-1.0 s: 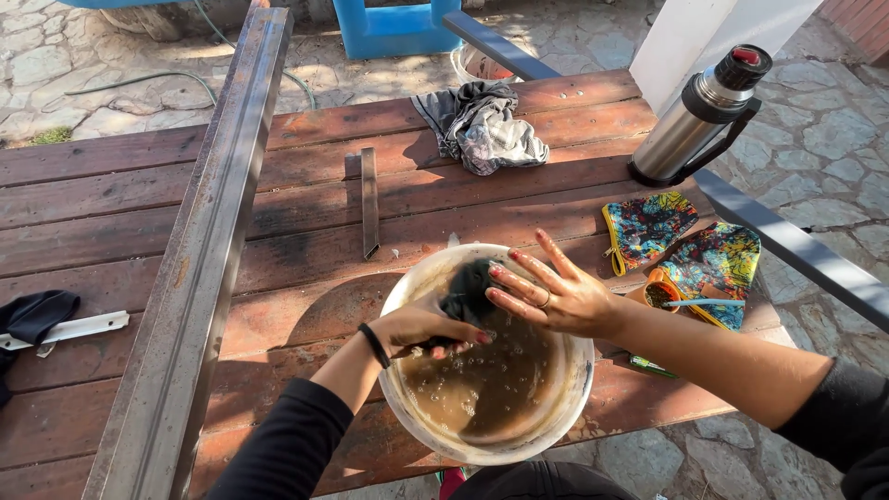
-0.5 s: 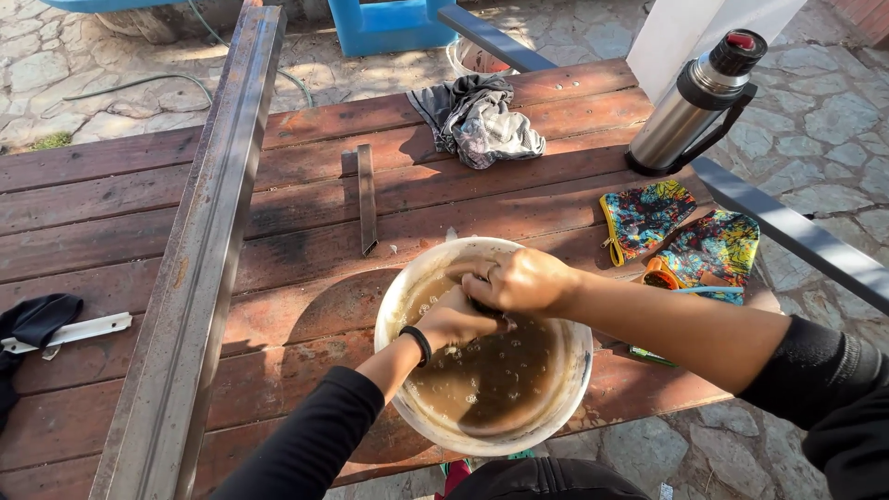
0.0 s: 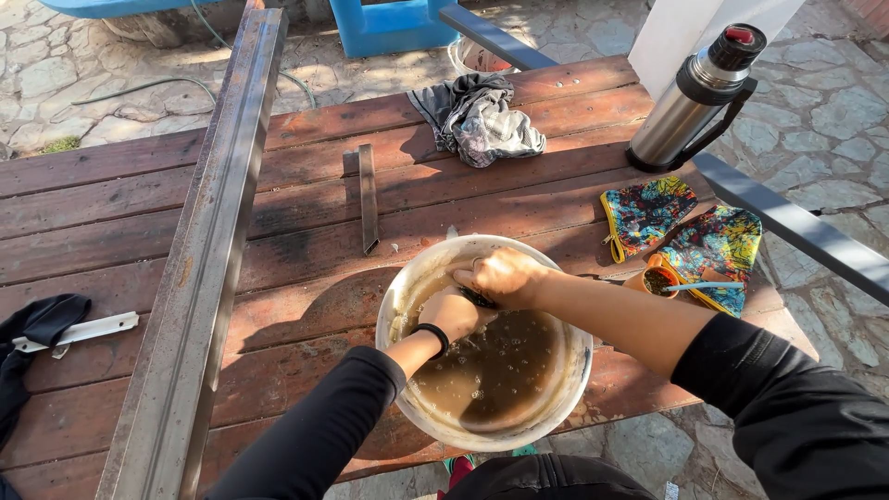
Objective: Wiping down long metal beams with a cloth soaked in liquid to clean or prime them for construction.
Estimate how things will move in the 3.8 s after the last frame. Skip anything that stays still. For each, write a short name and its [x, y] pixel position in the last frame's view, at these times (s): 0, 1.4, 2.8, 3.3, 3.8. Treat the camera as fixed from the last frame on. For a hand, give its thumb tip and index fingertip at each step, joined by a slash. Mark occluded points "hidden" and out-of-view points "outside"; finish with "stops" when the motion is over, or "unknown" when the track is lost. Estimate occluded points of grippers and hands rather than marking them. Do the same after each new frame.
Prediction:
dark green cloth: [478, 296] [472, 359] outside outside outside
left hand: [501, 307]/[471, 317] [466, 371]/[460, 342] unknown
right hand: [459, 278]/[473, 284] [479, 353]/[467, 331] outside outside unknown

